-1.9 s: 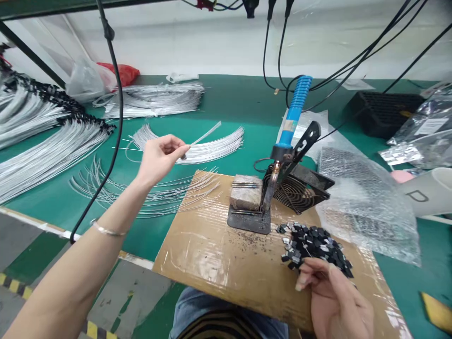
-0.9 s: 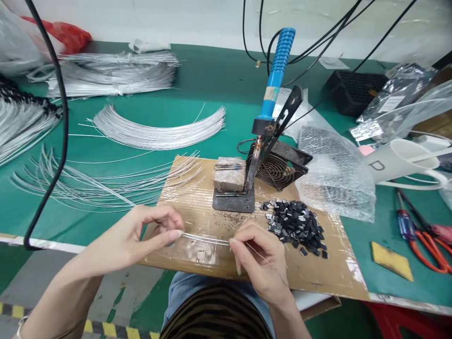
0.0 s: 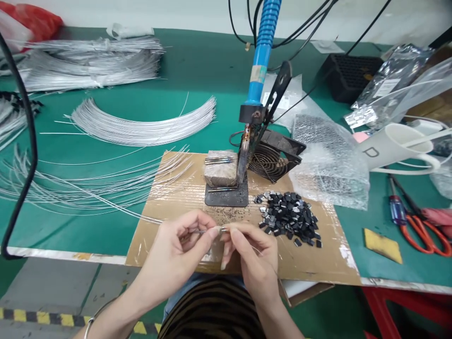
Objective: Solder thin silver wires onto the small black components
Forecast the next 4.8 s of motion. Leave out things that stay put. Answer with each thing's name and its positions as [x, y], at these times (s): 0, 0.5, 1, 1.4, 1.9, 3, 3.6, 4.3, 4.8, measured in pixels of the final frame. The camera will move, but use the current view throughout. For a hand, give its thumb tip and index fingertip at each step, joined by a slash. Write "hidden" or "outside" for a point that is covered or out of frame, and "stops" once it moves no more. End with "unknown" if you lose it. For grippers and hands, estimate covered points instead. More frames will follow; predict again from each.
pair of thin silver wires: [133, 213] [134, 213] [135, 212] [136, 212] [137, 213] [138, 217] [140, 213] [139, 214] [124, 228]
left hand: [220, 228]/[217, 238] [222, 231]/[219, 241] [223, 233]/[218, 247] [223, 233]/[220, 244] [220, 233]/[220, 244] [222, 233]/[221, 239] [223, 237]/[221, 246] [223, 235]/[222, 240] [202, 224]/[209, 223]
right hand: [232, 232]/[224, 231] [229, 234]/[223, 232] [232, 235]/[229, 242] [235, 234]/[228, 236] [235, 233]/[230, 235] [235, 233]/[231, 235] [238, 236]/[235, 243] [239, 233]/[234, 235] [291, 224]/[273, 220]

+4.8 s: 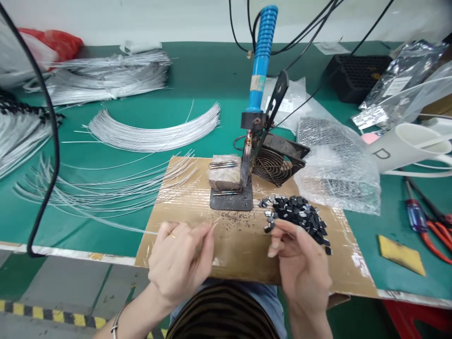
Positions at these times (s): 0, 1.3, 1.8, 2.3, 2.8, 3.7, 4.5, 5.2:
pair of thin silver wires: hidden hidden [154, 148] [129, 144] [134, 216] [136, 220] [144, 214] [146, 213]
right hand: [297, 229]/[278, 224] [301, 234]/[294, 231] [299, 234]/[294, 231] [298, 234]/[291, 231] [216, 254]/[216, 256] [223, 246]/[223, 260] [242, 232]/[234, 239] [231, 235]/[226, 234]

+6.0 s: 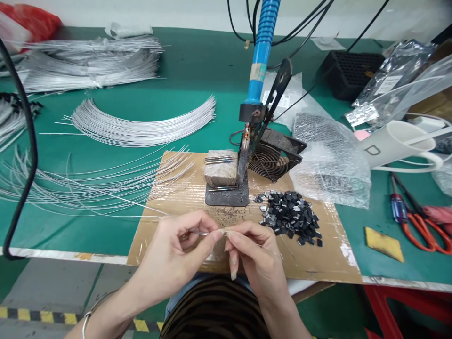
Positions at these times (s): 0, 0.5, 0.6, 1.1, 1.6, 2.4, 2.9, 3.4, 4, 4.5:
pair of thin silver wires: [138, 207] [137, 207] [138, 207] [139, 210] [140, 211] [141, 208] [140, 210] [121, 210] [94, 184] hidden
left hand: [223, 232]/[218, 245] [220, 229]/[219, 239] [220, 229]/[219, 239] [223, 227]/[222, 237] [221, 227]/[220, 238] [222, 230]/[219, 240] [222, 229]/[221, 236] [209, 217]/[214, 221] [172, 150]/[174, 152] [183, 133]/[179, 126]
right hand: [231, 233]/[227, 238] [232, 229]/[227, 233] [233, 228]/[227, 232] [234, 228]/[229, 231] [232, 230]/[227, 229] [236, 233]/[231, 237] [237, 231]/[233, 232] [292, 224]/[270, 217] [305, 229]/[291, 221] [298, 226]/[286, 222]

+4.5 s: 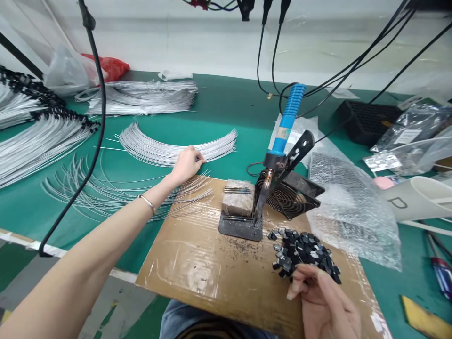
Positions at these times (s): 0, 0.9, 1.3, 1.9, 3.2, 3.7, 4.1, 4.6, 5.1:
pair of thin silver wires: hidden [166, 225] [164, 230] [157, 231] [167, 227] [166, 227] [167, 225] [167, 226] [166, 229]
left hand: [207, 158]/[204, 151] [178, 228]/[168, 235] [188, 244]/[179, 256] [183, 245]/[175, 260] [240, 264]/[239, 277] [241, 266]/[235, 283] [240, 269]/[235, 285] [240, 267]/[238, 281] [239, 266]/[238, 279]
right hand: [318, 277]/[304, 268] [280, 273]/[267, 275] [238, 275]/[238, 286] [241, 272]/[240, 288] [248, 268]/[242, 263] [248, 270]/[243, 273] [250, 271]/[245, 277] [252, 269]/[246, 273] [254, 269]/[247, 271]

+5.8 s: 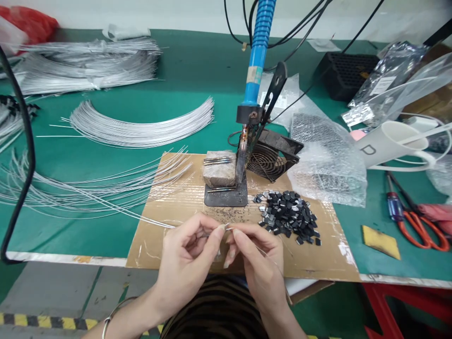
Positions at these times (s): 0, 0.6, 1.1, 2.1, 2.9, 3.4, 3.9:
pair of thin silver wires: [133, 214] [136, 210] [136, 211] [137, 211] [109, 219] [95, 188] hidden
left hand: [224, 229]/[226, 241] [221, 236]/[226, 241] [222, 236]/[225, 243] [223, 236]/[226, 243] [194, 210]/[202, 208] [173, 154]/[175, 154] [178, 138]/[175, 130]
right hand: [236, 233]/[229, 230] [236, 234]/[233, 237] [236, 236]/[232, 239] [240, 234]/[234, 237] [311, 221]/[288, 215] [308, 226]/[292, 220] [302, 226]/[289, 223]

